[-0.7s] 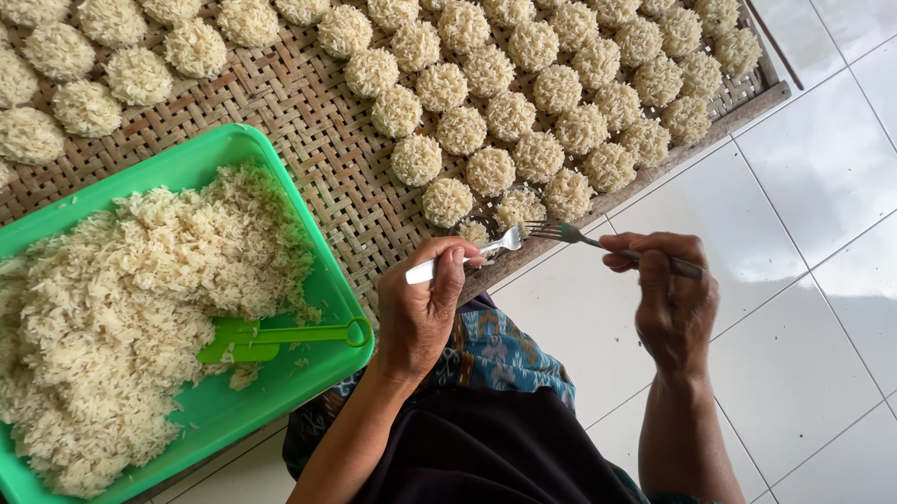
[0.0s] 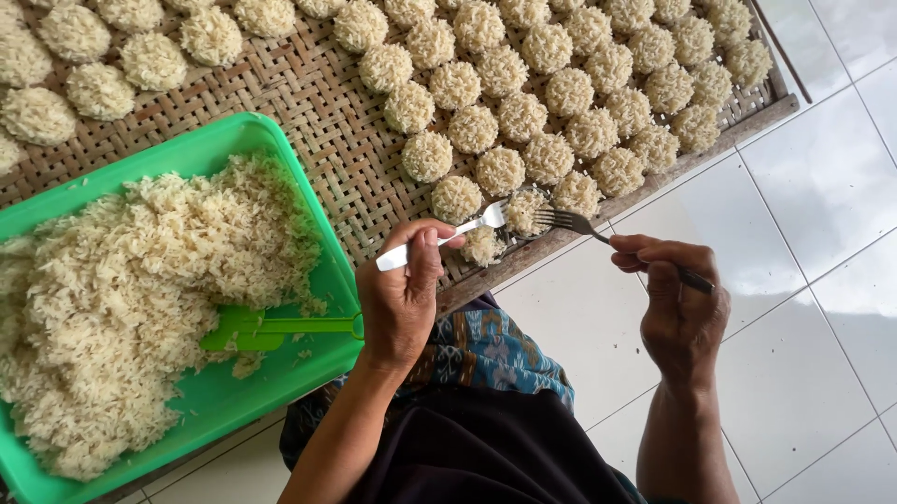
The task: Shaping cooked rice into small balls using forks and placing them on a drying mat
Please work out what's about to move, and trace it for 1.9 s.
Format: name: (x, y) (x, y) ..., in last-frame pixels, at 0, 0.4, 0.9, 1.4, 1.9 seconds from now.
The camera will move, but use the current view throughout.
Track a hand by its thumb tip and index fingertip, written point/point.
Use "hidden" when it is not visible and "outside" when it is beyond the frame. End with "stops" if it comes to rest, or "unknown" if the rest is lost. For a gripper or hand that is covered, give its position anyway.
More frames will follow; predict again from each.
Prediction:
shiny silver fork: (446, 235) (446, 242) (451, 233) (442, 231) (426, 231)
dark metal fork: (624, 248) (611, 235) (608, 233) (594, 247) (563, 239)
left hand: (429, 232)/(451, 237) (433, 235)/(454, 238) (438, 227)/(459, 232) (427, 225)/(449, 230) (410, 226)/(435, 229)
right hand: (657, 251)/(639, 257) (640, 231)/(625, 239) (634, 232)/(622, 238) (617, 245)/(603, 251) (579, 238)/(567, 245)

